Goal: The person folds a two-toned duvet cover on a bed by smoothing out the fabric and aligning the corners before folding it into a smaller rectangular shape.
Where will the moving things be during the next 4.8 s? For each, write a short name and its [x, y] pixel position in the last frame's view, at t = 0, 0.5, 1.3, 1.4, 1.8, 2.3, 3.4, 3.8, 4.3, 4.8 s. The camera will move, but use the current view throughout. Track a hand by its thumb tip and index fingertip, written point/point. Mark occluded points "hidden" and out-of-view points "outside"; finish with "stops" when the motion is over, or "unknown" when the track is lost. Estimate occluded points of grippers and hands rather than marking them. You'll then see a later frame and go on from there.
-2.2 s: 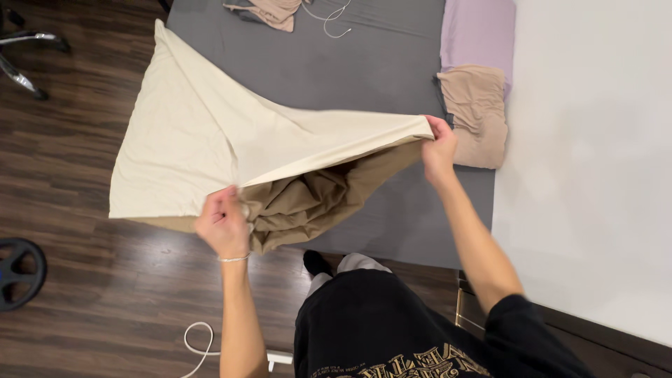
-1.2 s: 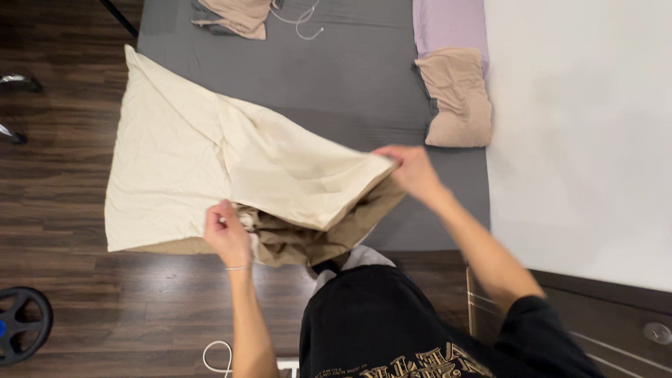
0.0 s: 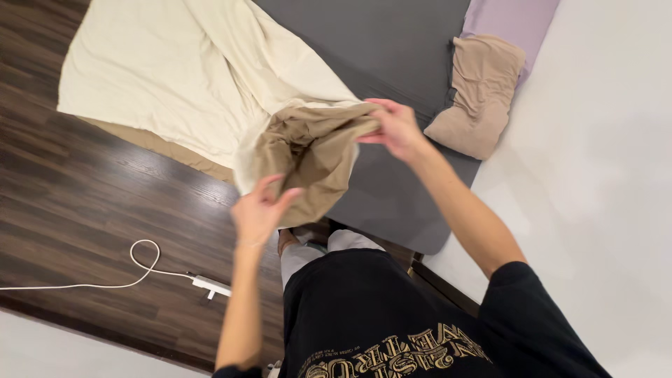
cream and tan duvet cover: [231, 100] [228, 116] [228, 108] [229, 110] [226, 108] [217, 108] [211, 106] stops
left hand: [297, 196]/[278, 179] [316, 178]/[314, 197] [306, 174]/[309, 181] [312, 184]/[317, 181] [315, 173]/[318, 175] [330, 185]/[326, 181] [318, 179]/[326, 178] [317, 184]/[322, 184] [318, 183]/[308, 183] [338, 175]/[347, 178]
right hand: [373, 110]/[365, 103] [339, 127]/[335, 114] [339, 170]/[338, 173] [338, 167]/[336, 170] [351, 164]/[348, 165] [348, 174]/[347, 173] [329, 183]/[328, 188] [345, 169]/[345, 183] [353, 160]/[355, 175] [349, 169]/[348, 182]

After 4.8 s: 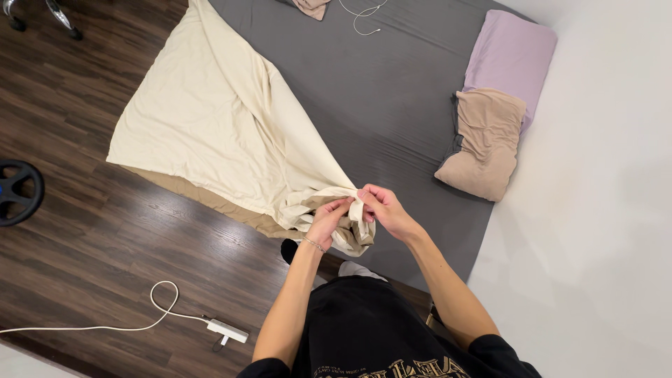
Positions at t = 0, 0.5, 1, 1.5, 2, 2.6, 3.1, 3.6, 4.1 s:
cream and tan duvet cover: [231, 136] [232, 136] [241, 135] [241, 134] [242, 157] [240, 175] [245, 158] [261, 138] [243, 144]
left hand: [348, 199]/[356, 202] [337, 199]/[340, 203] [338, 202]/[329, 197] [337, 198]/[328, 196] [225, 248]/[215, 247] [293, 281]/[275, 259] [315, 228]/[315, 216] [338, 190]/[329, 193] [307, 217]/[301, 211]
right hand: [360, 192]/[359, 205] [364, 189]/[366, 203] [363, 184]/[362, 195] [346, 200]/[347, 195] [436, 142]/[438, 123] [360, 153]/[355, 149] [367, 149]/[362, 146] [371, 156]/[363, 147] [386, 133]/[378, 126]

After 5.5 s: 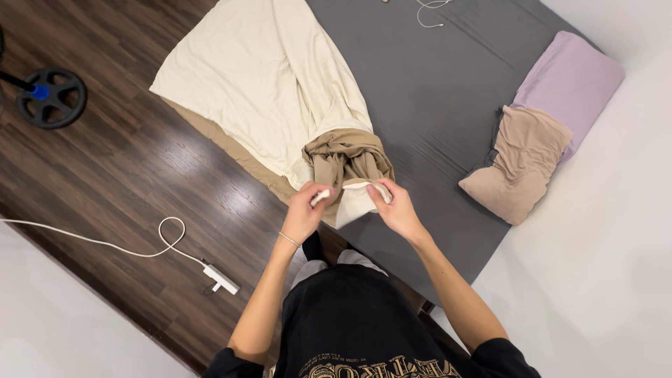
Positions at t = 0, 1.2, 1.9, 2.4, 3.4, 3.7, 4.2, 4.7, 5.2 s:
cream and tan duvet cover: [281, 105] [264, 101] [261, 106] [252, 107] [268, 103] [283, 103] [281, 107] [282, 111] [287, 114]
left hand: [325, 200]/[332, 189] [348, 187]/[351, 181] [360, 192]/[365, 185] [334, 184]/[338, 173] [273, 183]/[276, 167] [297, 209]/[289, 198] [343, 217]/[357, 237] [342, 227]/[342, 245] [339, 221]/[339, 229]
right hand: [366, 188]/[366, 187] [357, 192]/[357, 187] [367, 194]/[365, 186] [383, 194]/[386, 189] [425, 210]/[427, 207] [399, 225]/[403, 218] [359, 233]/[361, 222] [352, 247]/[350, 236] [352, 235]/[354, 226]

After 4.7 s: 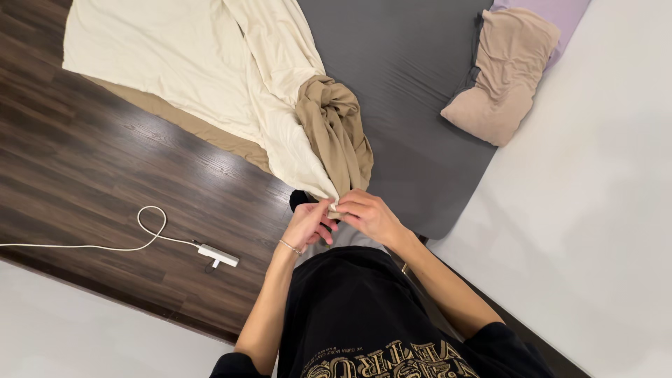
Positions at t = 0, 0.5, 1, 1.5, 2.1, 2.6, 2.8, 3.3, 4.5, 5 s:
cream and tan duvet cover: [236, 73] [243, 76] [239, 71] [251, 59] [280, 60] [288, 92] [292, 88] [295, 85] [258, 71] [255, 82]
left hand: [330, 197]/[333, 216] [326, 191]/[327, 200] [325, 202]/[334, 209] [321, 194]/[330, 197] [295, 160]/[297, 157] [307, 157]/[309, 154] [309, 153]/[310, 150] [305, 150]/[306, 147] [122, 278]/[119, 269] [115, 290]/[110, 284]
right hand: [342, 219]/[339, 209] [341, 205]/[342, 197] [335, 213]/[336, 210] [330, 210]/[330, 201] [376, 109]/[376, 108] [368, 106]/[368, 100] [353, 127]/[354, 123] [360, 109]/[361, 104] outside outside

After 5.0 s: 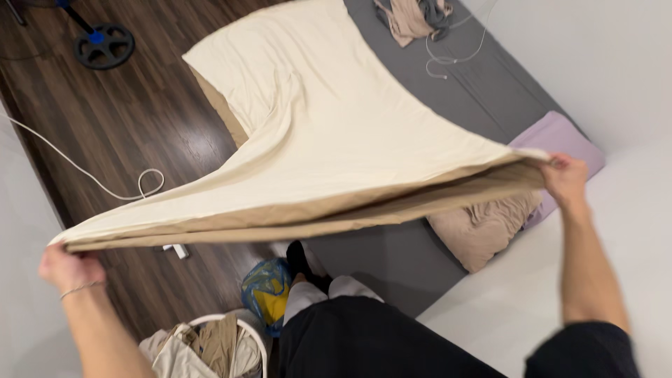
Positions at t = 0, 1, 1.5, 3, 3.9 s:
cream and tan duvet cover: [315, 131] [323, 130] [319, 134] [386, 23] [348, 137]
left hand: [62, 241]/[63, 233] [103, 273]/[108, 265] [131, 277]/[134, 272] outside [114, 255]/[115, 250]
right hand: [544, 159]/[546, 154] [545, 154]/[539, 149] [533, 163]/[522, 162] outside [626, 154]/[614, 141]

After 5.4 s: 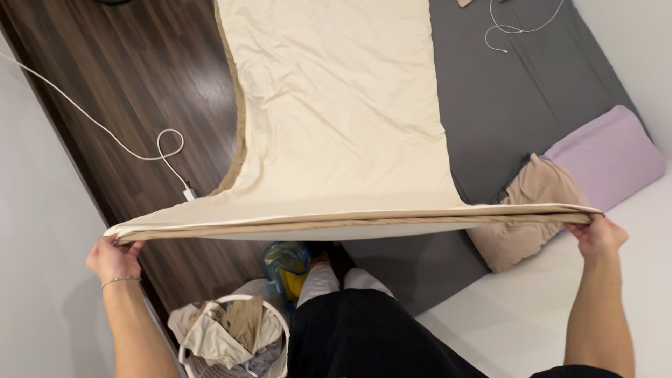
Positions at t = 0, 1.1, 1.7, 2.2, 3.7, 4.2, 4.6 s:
cream and tan duvet cover: [341, 142] [285, 63] [296, 30] [330, 38] [303, 21] [297, 32] [288, 18]
left hand: [111, 236]/[118, 232] [110, 81]/[118, 81] [137, 25]/[144, 25] [208, 9]/[207, 12] outside/[246, 1] [252, 15]/[249, 15] outside
right hand: [588, 201]/[580, 202] [523, 58]/[508, 52] [491, 24]/[483, 25] unknown

